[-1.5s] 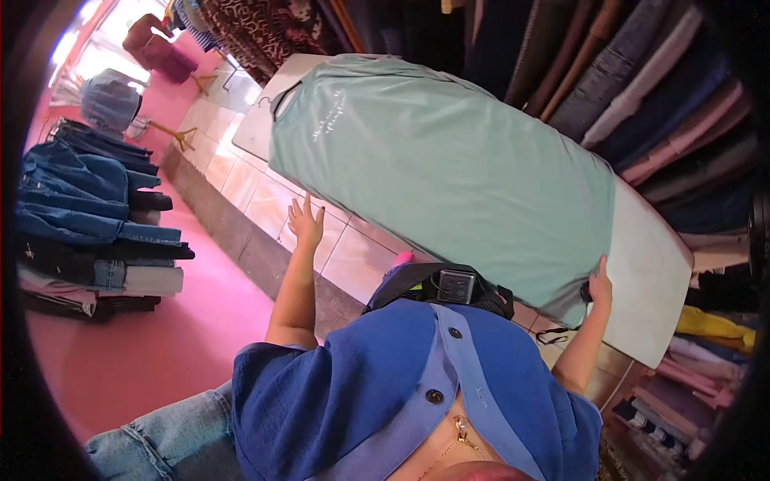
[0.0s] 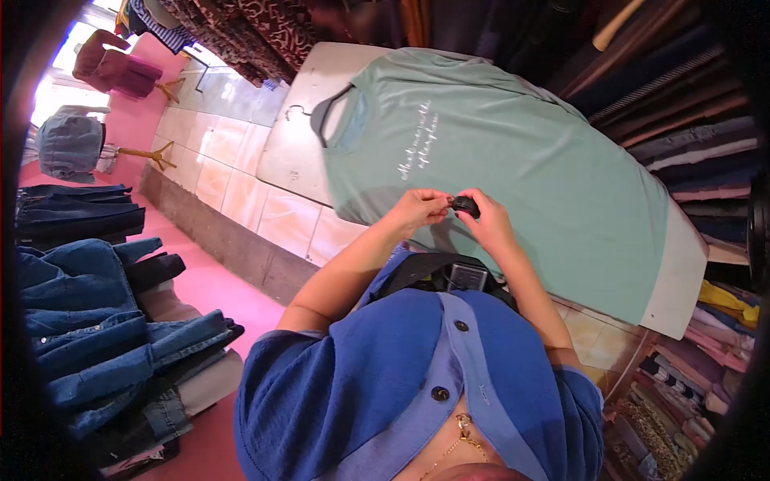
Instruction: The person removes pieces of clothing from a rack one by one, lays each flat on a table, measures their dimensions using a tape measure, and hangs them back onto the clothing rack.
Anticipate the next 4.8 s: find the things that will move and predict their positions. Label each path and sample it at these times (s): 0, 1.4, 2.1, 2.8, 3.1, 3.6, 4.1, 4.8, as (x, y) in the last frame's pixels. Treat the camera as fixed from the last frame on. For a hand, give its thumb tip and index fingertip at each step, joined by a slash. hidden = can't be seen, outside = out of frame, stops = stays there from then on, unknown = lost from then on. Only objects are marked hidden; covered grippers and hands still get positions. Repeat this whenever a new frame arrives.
black retractable tape measure with strap: (464, 206) (421, 162) (527, 200) (595, 238) (599, 243) (598, 239) (616, 249) (670, 286)
left hand: (444, 198)/(449, 199) (352, 164)/(350, 141) (368, 168)/(372, 146) (393, 177)/(399, 154) (397, 177)/(401, 154) (420, 187)/(426, 163) (438, 194)/(446, 172) (451, 193)/(440, 166)
right hand: (459, 212)/(465, 196) (437, 177)/(442, 166) (519, 207)/(526, 197) (577, 237)/(584, 227) (583, 242)/(590, 232) (583, 240)/(589, 233) (593, 246)/(598, 235) (656, 283)/(660, 275)

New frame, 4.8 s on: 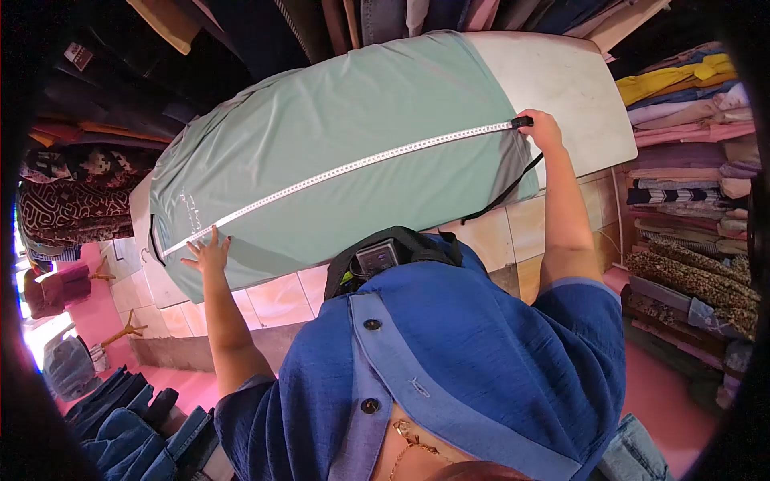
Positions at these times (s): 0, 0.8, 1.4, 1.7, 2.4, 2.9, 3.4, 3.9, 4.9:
sage green dress with white lettering on a black hanger: (334, 156) (334, 156) (334, 156) (328, 152) (307, 160) (296, 153) (244, 215) (167, 324) (118, 245)
black retractable tape measure with strap: (522, 123) (534, 121) (530, 120) (547, 102) (535, 104) (523, 120) stops
right hand: (523, 130)/(521, 118) (534, 129)/(530, 118) (527, 129)/(530, 115) (547, 107)/(552, 95) (531, 102)/(535, 91) (363, 122)/(394, 109) (212, 249)/(209, 231) (111, 325)/(100, 314) (46, 315)/(42, 312)

